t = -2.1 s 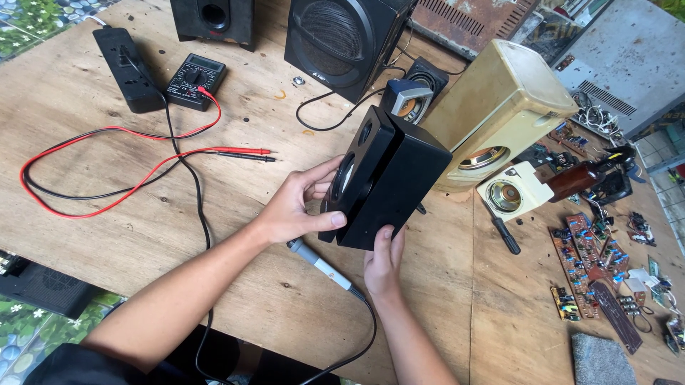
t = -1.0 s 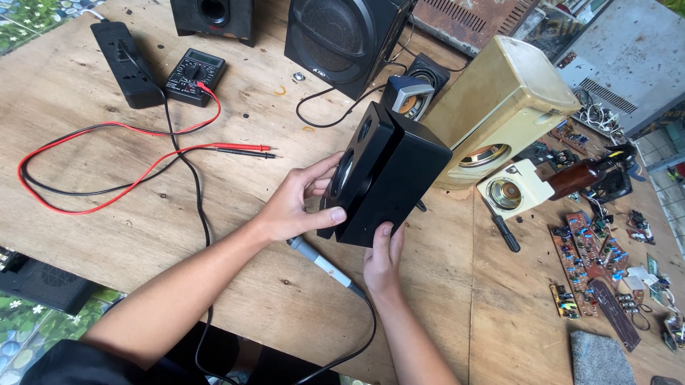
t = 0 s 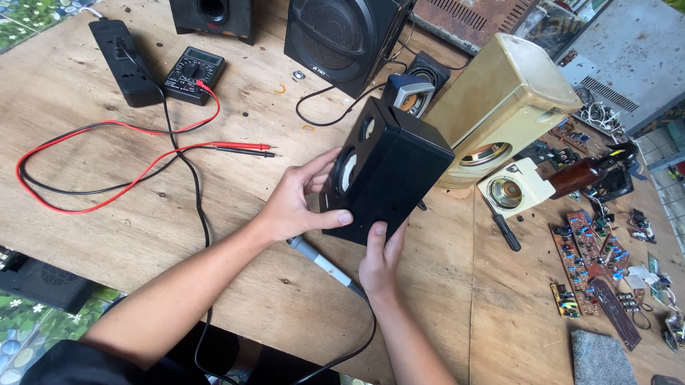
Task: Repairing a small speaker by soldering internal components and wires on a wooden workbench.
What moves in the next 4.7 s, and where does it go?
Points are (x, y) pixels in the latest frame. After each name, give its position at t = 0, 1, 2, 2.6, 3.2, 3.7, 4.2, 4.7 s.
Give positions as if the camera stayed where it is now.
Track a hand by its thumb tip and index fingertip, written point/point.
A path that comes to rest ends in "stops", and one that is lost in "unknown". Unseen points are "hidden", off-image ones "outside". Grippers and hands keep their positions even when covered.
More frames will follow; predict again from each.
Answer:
small black speaker box: (386, 172) (385, 173) (386, 171) (382, 168) (351, 153) (349, 152) (353, 149) (353, 146)
grey and white soldering iron: (312, 255) (312, 255) (312, 255) (312, 255) (312, 255) (310, 256) (406, 237) (381, 236)
left hand: (349, 220)/(347, 149) (347, 219)/(350, 153) (347, 220)/(347, 149) (351, 223)/(352, 151) (344, 206)/(318, 150) (353, 197)/(311, 114) (342, 189)/(351, 140) (353, 178)/(361, 148)
right hand: (381, 220)/(405, 185) (387, 220)/(404, 185) (378, 221)/(409, 187) (375, 215)/(395, 180) (416, 195)/(416, 182) (305, 268)/(317, 257) (404, 247)/(418, 216) (381, 240)/(386, 211)

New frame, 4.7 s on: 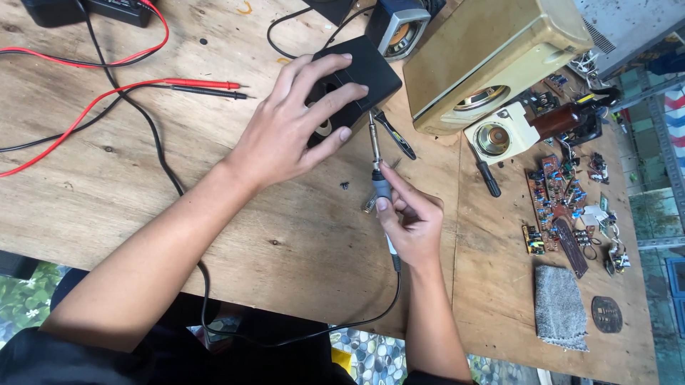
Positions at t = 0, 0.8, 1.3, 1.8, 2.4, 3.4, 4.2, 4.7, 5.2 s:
small black speaker box: (351, 88) (355, 97) (359, 98) (361, 95) (358, 97) (360, 94) (369, 95) stops
grey and white soldering iron: (383, 195) (386, 190) (378, 196) (377, 203) (371, 213) (383, 208) (382, 206) stops
left hand: (350, 128)/(361, 90) (354, 119)/(369, 84) (359, 120)/(369, 85) (360, 125)/(371, 89) (359, 123)/(374, 88) (372, 126)/(370, 84) (374, 122)/(368, 79) stops
right hand: (378, 197)/(384, 165) (363, 203)/(373, 169) (357, 209)/(364, 177) (363, 206)/(366, 179) (361, 217)/(355, 188) (372, 216)/(369, 188) (373, 213)/(366, 185) (370, 214)/(362, 185) (366, 218)/(355, 189)

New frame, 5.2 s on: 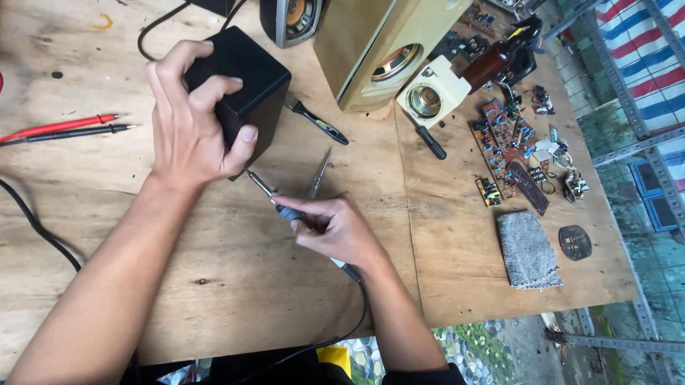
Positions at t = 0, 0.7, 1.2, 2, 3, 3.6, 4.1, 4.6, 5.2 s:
small black speaker box: (240, 96) (236, 99) (237, 99) (219, 94) (214, 97) stops
grey and white soldering iron: (294, 217) (293, 221) (292, 228) (404, 216) (330, 187) (337, 179) (340, 183) (343, 181) (337, 181)
left hand: (249, 128)/(231, 77) (250, 129)/(234, 80) (252, 132)/(236, 82) (252, 134)/(230, 85) (252, 136)/(224, 90) stops
right hand: (296, 227)/(274, 200) (297, 231)/(272, 203) (291, 232)/(269, 205) (383, 194)/(418, 167) (297, 157)/(284, 148) (301, 142)/(287, 132) (306, 143)/(290, 140) (307, 140)/(293, 137) (302, 142)/(287, 137)

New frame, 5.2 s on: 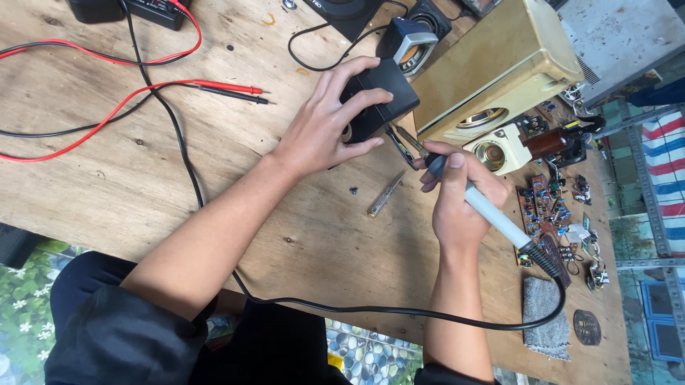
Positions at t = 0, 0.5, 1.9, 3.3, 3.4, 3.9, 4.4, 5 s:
grey and white soldering iron: (462, 187) (457, 187) (462, 186) (463, 186) (463, 186) (467, 184) (464, 175) (444, 142)
left hand: (385, 137)/(388, 98) (383, 138)/(389, 98) (384, 138)/(389, 98) (383, 137)/(388, 98) (384, 138)/(388, 98) (383, 137)/(387, 98) (381, 137)/(386, 85) (378, 139)/(349, 70)
right hand: (457, 151)/(425, 146) (453, 154)/(421, 150) (457, 150)/(425, 148) (460, 149)/(426, 148) (460, 150)/(427, 148) (464, 148)/(429, 144) (458, 137)/(426, 133) (435, 100)/(406, 101)

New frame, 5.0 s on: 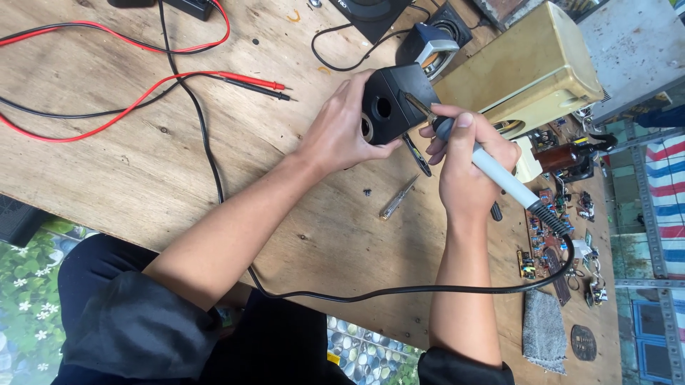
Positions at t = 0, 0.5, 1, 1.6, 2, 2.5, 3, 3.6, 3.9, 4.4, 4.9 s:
small black speaker box: (397, 104) (392, 104) (394, 105) (398, 103) (399, 105) (417, 121) (415, 119) (396, 121) (395, 119) (392, 127) (391, 129)
grey and white soldering iron: (471, 153) (461, 129) (461, 131) (499, 189) (447, 179) (449, 170) (449, 161) (442, 125) (441, 121) (437, 110) (451, 133)
left hand: (399, 145)/(377, 74) (395, 146)/(377, 70) (395, 146)/(377, 72) (395, 146)/(376, 73) (394, 148)/(375, 72) (398, 132)/(404, 102) (399, 128)/(404, 99) (410, 154)/(385, 81) (405, 133)/(382, 70) (401, 149)/(396, 94) (402, 148)/(395, 91)
right hand: (467, 111)/(435, 109) (454, 92)/(421, 86) (455, 95)/(423, 90) (496, 148)/(464, 140) (426, 154)/(458, 138) (429, 138)/(465, 134) (417, 120)/(476, 125) (466, 119)/(451, 91) (438, 97)/(437, 77) (432, 97)/(428, 71) (454, 109)/(443, 97)

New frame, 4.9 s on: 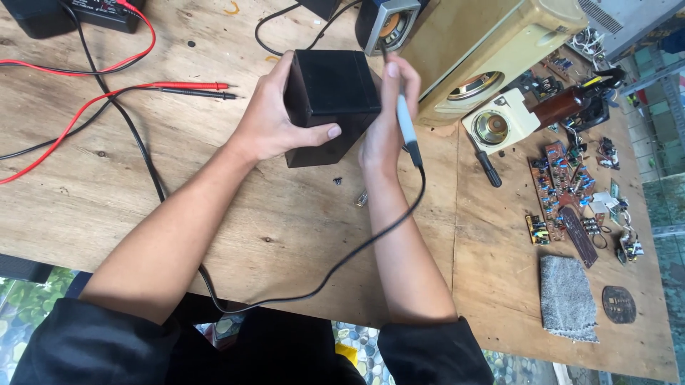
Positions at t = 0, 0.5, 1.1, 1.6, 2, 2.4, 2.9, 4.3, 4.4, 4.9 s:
small black speaker box: (330, 107) (329, 104) (327, 103) (324, 103) (323, 104) (325, 105) (324, 105) (340, 100) stops
grey and white soldering iron: (399, 98) (394, 123) (452, 142) (440, 134) (441, 153) (448, 170) (461, 165) (399, 149) (407, 152) (453, 149)
left hand: (341, 126)/(323, 63) (331, 137)/(305, 30) (336, 129)/(324, 64) (335, 131)/(322, 65) (335, 131)/(322, 64) (335, 130)/(323, 62) (334, 131)/(322, 64) (359, 129)/(344, 69) (361, 129)/(342, 70) (359, 130)/(338, 71)
right hand: (393, 70)/(384, 60) (392, 92)/(375, 85) (454, 109)/(430, 88) (430, 86)/(400, 92) (430, 106)/(404, 110) (437, 121)/(411, 124) (467, 133)/(438, 114) (410, 134)/(397, 101) (429, 140)/(418, 95) (447, 96)/(409, 106)

